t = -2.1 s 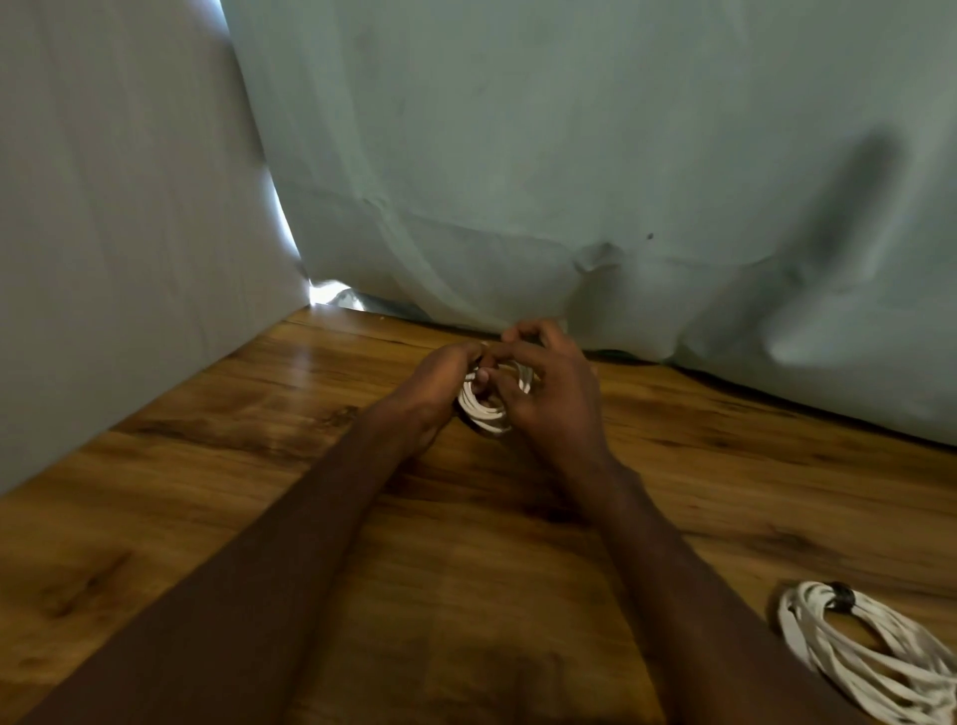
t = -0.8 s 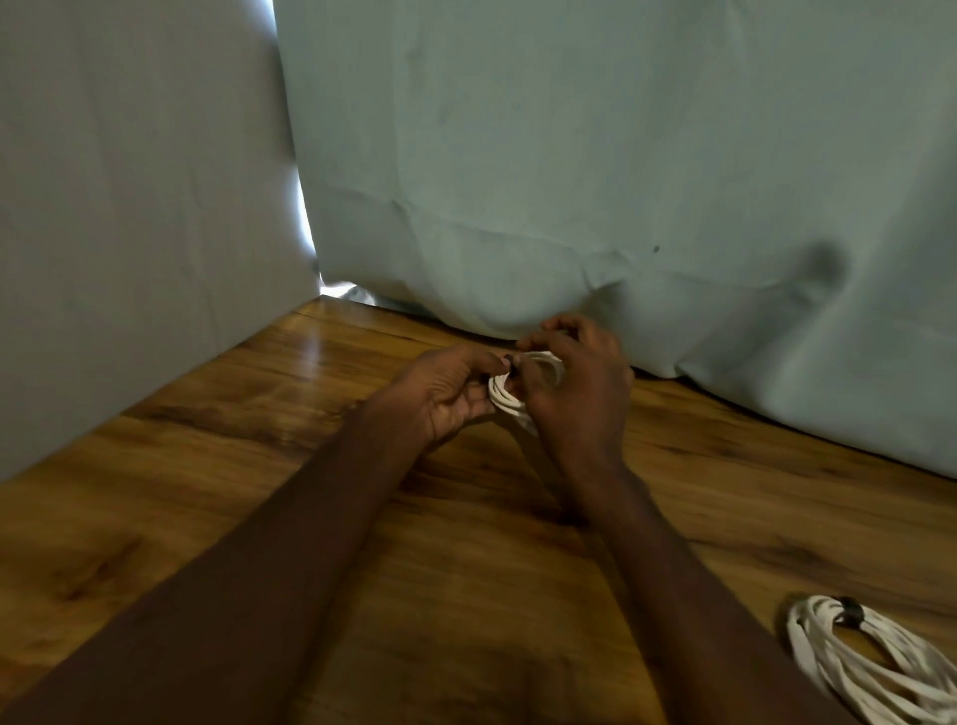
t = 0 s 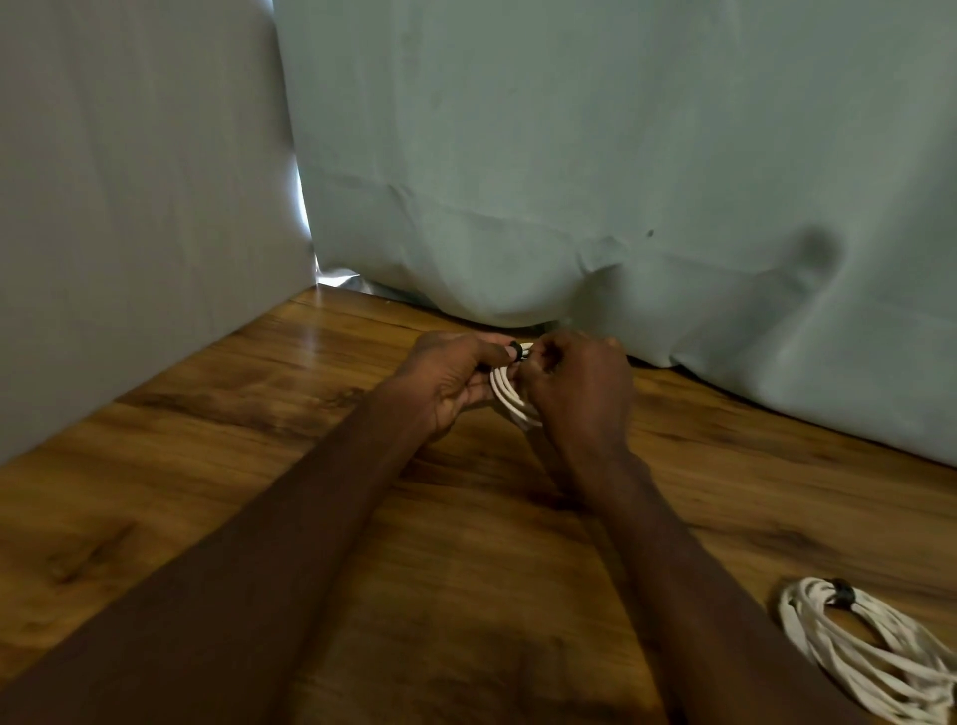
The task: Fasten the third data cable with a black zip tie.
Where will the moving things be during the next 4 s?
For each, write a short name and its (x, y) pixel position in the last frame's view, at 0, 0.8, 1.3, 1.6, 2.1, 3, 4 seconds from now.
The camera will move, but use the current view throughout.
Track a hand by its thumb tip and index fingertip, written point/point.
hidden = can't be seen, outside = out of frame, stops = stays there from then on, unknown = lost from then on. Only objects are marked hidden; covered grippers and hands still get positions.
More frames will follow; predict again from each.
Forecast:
left hand: (511, 361)/(515, 351) (511, 361)/(519, 352) (509, 363)/(517, 354) (505, 360)/(514, 353) (501, 358)/(514, 351) (496, 359)/(506, 349) (501, 343)/(512, 341)
right hand: (531, 359)/(532, 356) (530, 355)/(524, 348) (541, 353)/(537, 334) (528, 360)/(524, 338) (534, 356)/(528, 340) (510, 355)/(515, 365) (506, 346)/(507, 345)

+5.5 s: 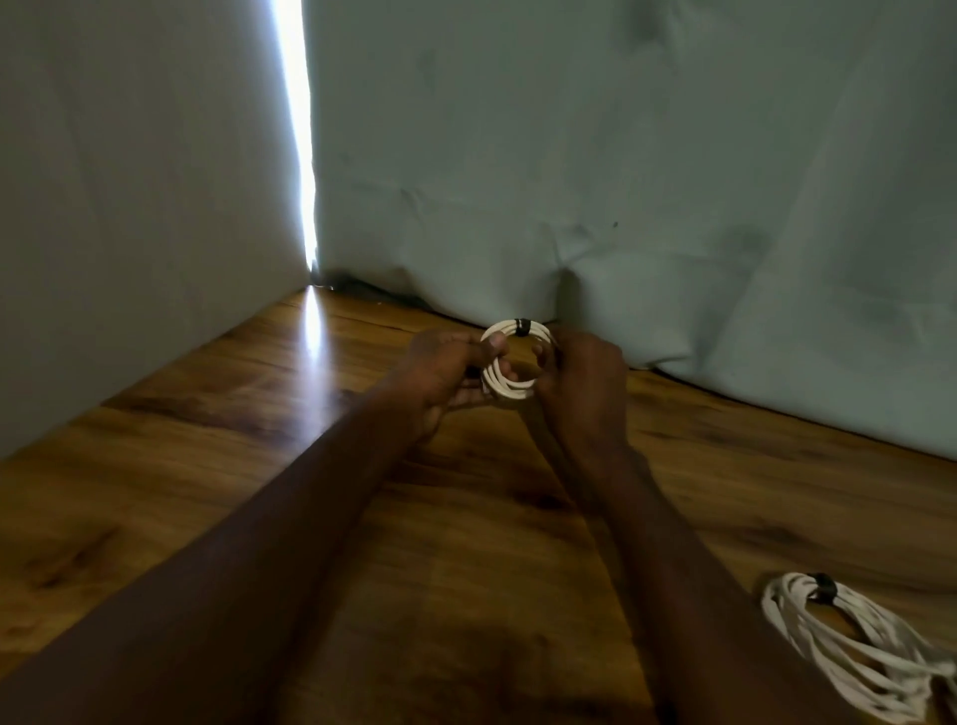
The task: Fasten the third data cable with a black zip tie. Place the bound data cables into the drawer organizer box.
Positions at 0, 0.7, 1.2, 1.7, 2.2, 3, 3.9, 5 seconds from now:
small coiled white cable with black tie: (516, 359) (512, 419) (512, 430) (637, 586) (690, 659) hidden outside outside
coiled white cable with black tie: (848, 641) (848, 641) (848, 641) (848, 641) (751, 608) outside hidden hidden
left hand: (498, 343)/(506, 353) (505, 378)/(496, 374) (516, 394)/(513, 403) (669, 585)/(657, 566) outside unknown
right hand: (546, 346)/(540, 349) (515, 375)/(505, 365) (529, 370)/(522, 365) (797, 514)/(765, 483) (806, 709)/(802, 678) unknown

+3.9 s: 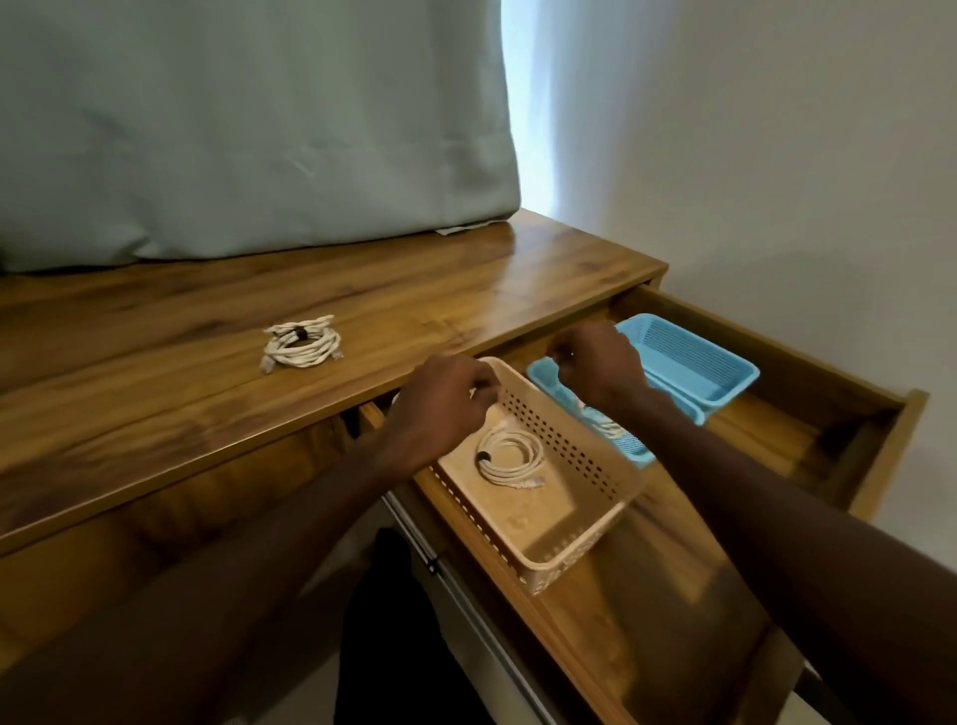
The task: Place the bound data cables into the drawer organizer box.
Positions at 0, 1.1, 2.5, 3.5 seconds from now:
coiled white cable with black tie: (302, 344) (586, 295) (708, 382) hidden
wooden drawer: (658, 501) (658, 501) (636, 500) (501, 379)
left hand: (497, 392)/(498, 393) (531, 322)/(516, 294) (803, 593)/(718, 436) (487, 355)/(456, 313)
right hand: (568, 366)/(554, 361) (592, 319)/(587, 313) (761, 422)/(734, 414) (504, 297)/(497, 309)

